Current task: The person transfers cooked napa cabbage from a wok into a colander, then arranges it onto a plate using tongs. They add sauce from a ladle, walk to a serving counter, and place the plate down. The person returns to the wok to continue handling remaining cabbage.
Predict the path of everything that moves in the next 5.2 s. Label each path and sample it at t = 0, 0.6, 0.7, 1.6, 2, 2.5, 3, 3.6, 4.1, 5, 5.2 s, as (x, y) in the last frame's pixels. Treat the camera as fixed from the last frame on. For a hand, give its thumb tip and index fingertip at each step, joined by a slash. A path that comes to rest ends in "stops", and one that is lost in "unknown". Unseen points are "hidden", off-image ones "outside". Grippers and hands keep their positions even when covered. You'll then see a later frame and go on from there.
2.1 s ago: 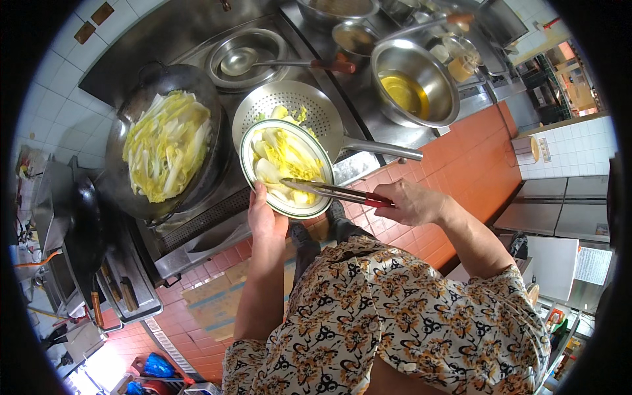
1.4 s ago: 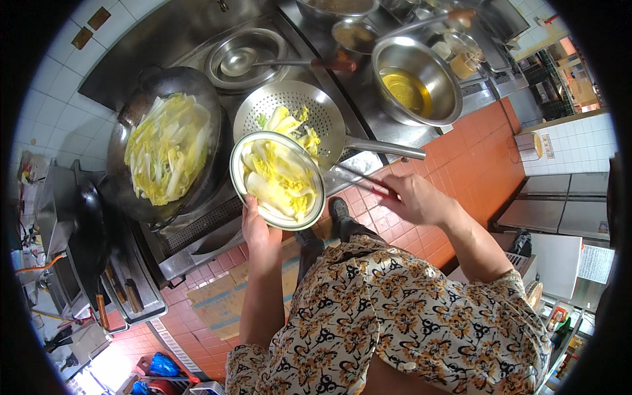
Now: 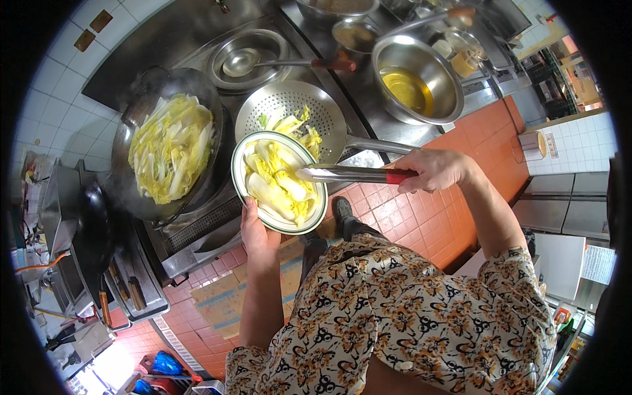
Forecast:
oval white plate with green rim, holding cabbage: (279, 183) (278, 181) (277, 180) (262, 219) (265, 216) (268, 210) (274, 190) (284, 177) (284, 180) (277, 207) (274, 216)
metal tongs with red handles: (355, 175) (347, 186) (356, 201) (313, 141) (301, 147) (302, 138) (339, 134) (357, 178) (340, 178) (320, 140) (299, 136)
pale napa cabbage leaf: hidden hidden hidden (287, 123) (281, 116) (282, 107) (278, 93) (289, 158) (291, 160) (285, 190) (283, 198)
left hand: (248, 197)/(256, 186) (249, 197)/(254, 186) (249, 195)/(254, 185) (235, 241)/(242, 225) (238, 236)/(243, 222) (241, 229)/(246, 214) (248, 207)/(253, 193) (255, 194)/(262, 182) (258, 198)/(261, 184) (252, 227)/(253, 214) (249, 237)/(249, 222)
right hand: (399, 190)/(399, 184) (396, 200)/(403, 198) (398, 210)/(410, 210) (329, 159)/(348, 164) (313, 172)/(326, 174) (318, 163)/(325, 160) (371, 168)/(374, 158) (392, 211)/(396, 200) (378, 207)/(374, 188) (339, 162)/(352, 166) (316, 156)/(327, 159)

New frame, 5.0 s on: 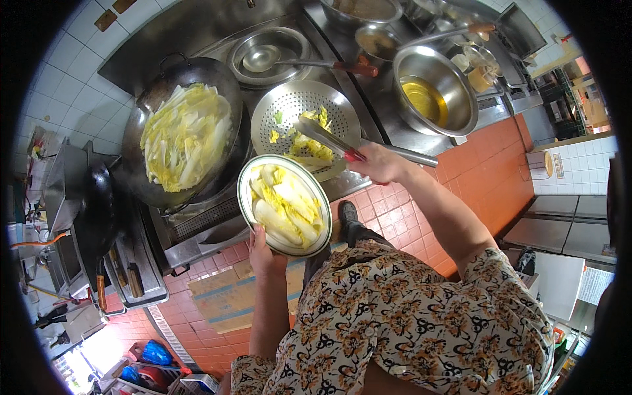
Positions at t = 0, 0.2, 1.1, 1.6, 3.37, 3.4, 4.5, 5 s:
oval white plate with green rim, holding cabbage: (284, 205) (280, 214) (293, 196) (289, 201) (293, 198) (294, 196) (300, 186) (261, 218)
metal tongs with red handles: (334, 142) (312, 137) (317, 191) (355, 158) (346, 144) (343, 144) (332, 172) (351, 169)
pale napa cabbage leaf: (294, 189) (291, 196) (298, 190) (302, 186) (307, 183) (307, 181) hidden hidden
small green cabbage piece: (278, 117) (279, 117) (258, 179) (260, 187) (263, 182) (264, 179) hidden hidden
left hand: (258, 224)/(259, 210) (254, 233)/(255, 218) (266, 213)/(270, 201) (264, 218)/(265, 205) (266, 212)/(269, 200) (267, 209)/(270, 198) (273, 201)/(275, 189) (234, 240)/(240, 223)
right hand: (351, 166)/(363, 171) (328, 158)/(338, 162) (356, 223)/(358, 207) (377, 189)/(385, 184) (376, 172)/(384, 176) (375, 175)/(384, 180) (368, 200)/(378, 186) (378, 189)/(385, 181)

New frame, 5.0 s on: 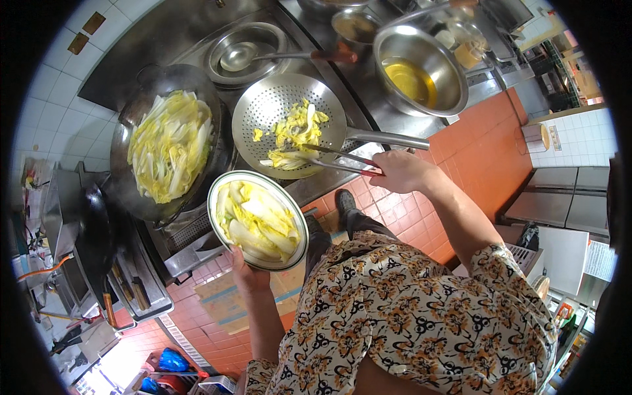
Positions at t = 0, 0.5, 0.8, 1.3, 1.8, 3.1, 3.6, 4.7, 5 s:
oval white plate with green rim, holding cabbage: (258, 220) (262, 220) (267, 217) (266, 218) (284, 198) (254, 222) (261, 219) (260, 219) (261, 210)
metal tongs with red handles: (344, 161) (349, 139) (346, 141) (339, 143) (323, 151) (328, 151) (350, 136) (309, 138) (320, 124)
left hand: (233, 245)/(238, 227) (237, 242)/(243, 226) (241, 239)/(245, 222) (242, 242)/(244, 225) (249, 211)/(258, 200) (225, 244)/(233, 228) (232, 239)/(239, 222) (232, 241)/(239, 225) (231, 231)/(237, 215)
right hand: (373, 179)/(380, 169) (384, 155)/(391, 154) (376, 160)/(384, 153) (369, 157)/(377, 154) (375, 153)/(377, 140) (371, 161)/(366, 148) (385, 150)/(378, 142) (346, 147)/(342, 138) (358, 142)/(351, 132)

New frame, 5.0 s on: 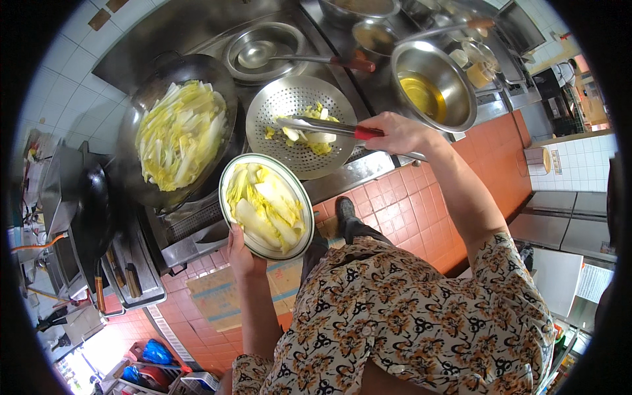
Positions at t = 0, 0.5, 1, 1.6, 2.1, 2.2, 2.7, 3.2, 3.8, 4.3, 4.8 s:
oval white plate with green rim, holding cabbage: (266, 206) (271, 177) (284, 170) (280, 171) (281, 173) (282, 172) (281, 171) (280, 175) (275, 181) (279, 185) (285, 192)
metal tongs with red handles: (334, 127) (353, 127) (359, 155) (362, 174) (367, 165) (364, 154) (367, 169) (366, 130) (355, 173) (357, 166) (314, 125)
left hand: (234, 224)/(241, 209) (241, 194)/(246, 181) (252, 187)/(258, 173) (250, 190)/(257, 178) (248, 194)/(258, 178) (249, 193)/(259, 177) (253, 192)/(260, 177) (251, 196)/(257, 182) (240, 202)/(247, 185) (239, 200)/(250, 185) (240, 201)/(259, 185)
right hand: (369, 148)/(363, 138) (409, 162)/(395, 144) (404, 183)/(394, 168) (418, 197)/(408, 180) (418, 192)/(410, 175) (416, 187)/(407, 168) (408, 195)/(405, 179) (403, 173)/(400, 151) (405, 198)/(391, 176) (412, 187)/(398, 166) (335, 147)/(339, 135)

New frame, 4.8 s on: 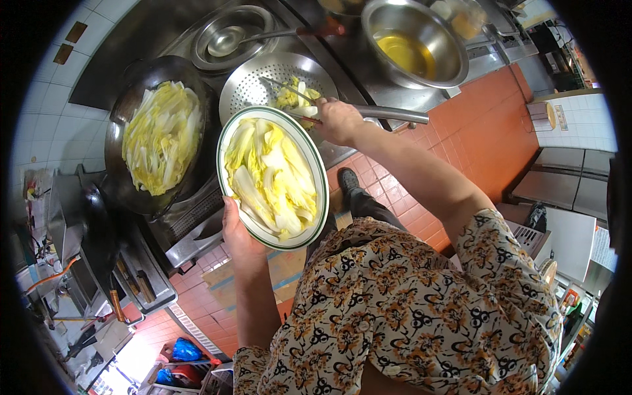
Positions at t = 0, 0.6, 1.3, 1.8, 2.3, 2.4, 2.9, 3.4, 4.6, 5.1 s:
metal tongs with red handles: (296, 102) (315, 110) stops
left hand: (227, 196)/(244, 175) (231, 194)/(250, 175) (236, 189)/(253, 171) (219, 202)/(237, 180) (229, 195)/(237, 179) (231, 193)/(238, 177) (238, 193)/(243, 176) (244, 197)/(250, 180) (243, 193)/(255, 175) (238, 189)/(251, 169)
right hand: (321, 122)/(324, 107) (301, 173)/(287, 163) (301, 162)/(302, 161) (386, 159)/(390, 156) (353, 152)/(354, 148) (331, 154)/(330, 151) (274, 164)/(281, 160) (272, 129)/(272, 125) (314, 189)/(313, 185) (319, 191)/(318, 189)

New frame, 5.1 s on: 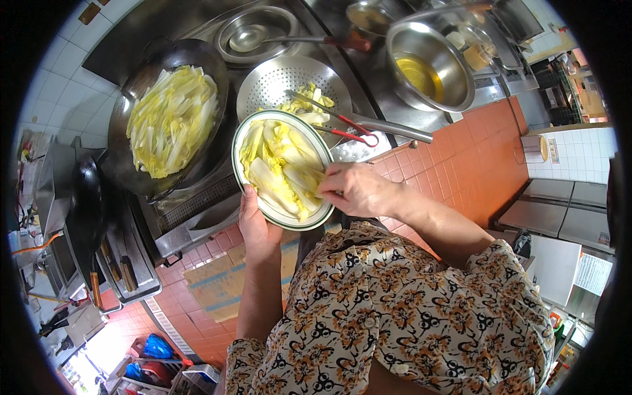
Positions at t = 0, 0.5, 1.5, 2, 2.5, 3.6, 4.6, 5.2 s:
oval white plate with green rim, holding cabbage: (283, 170) (283, 167) (282, 181) (280, 182) (281, 185) (259, 193) (257, 199) (269, 185)
metal tongs with red handles: (329, 119) (329, 119) (318, 123) (322, 159) (330, 146) (320, 159) (318, 163) (330, 128)
left hand: (245, 185)/(259, 167) (249, 182)/(262, 167) (241, 186)/(257, 174) (239, 180)/(254, 174) (240, 180)/(256, 176) (221, 166)/(237, 170) (216, 174)/(229, 177) (229, 189)/(240, 180)
right hand: (327, 196)/(326, 194) (329, 190)/(330, 189) (351, 147)/(353, 136) (375, 181)/(353, 163) (381, 170)/(363, 153) (368, 184)/(355, 173) (367, 184)/(358, 180) (387, 156)/(367, 140)

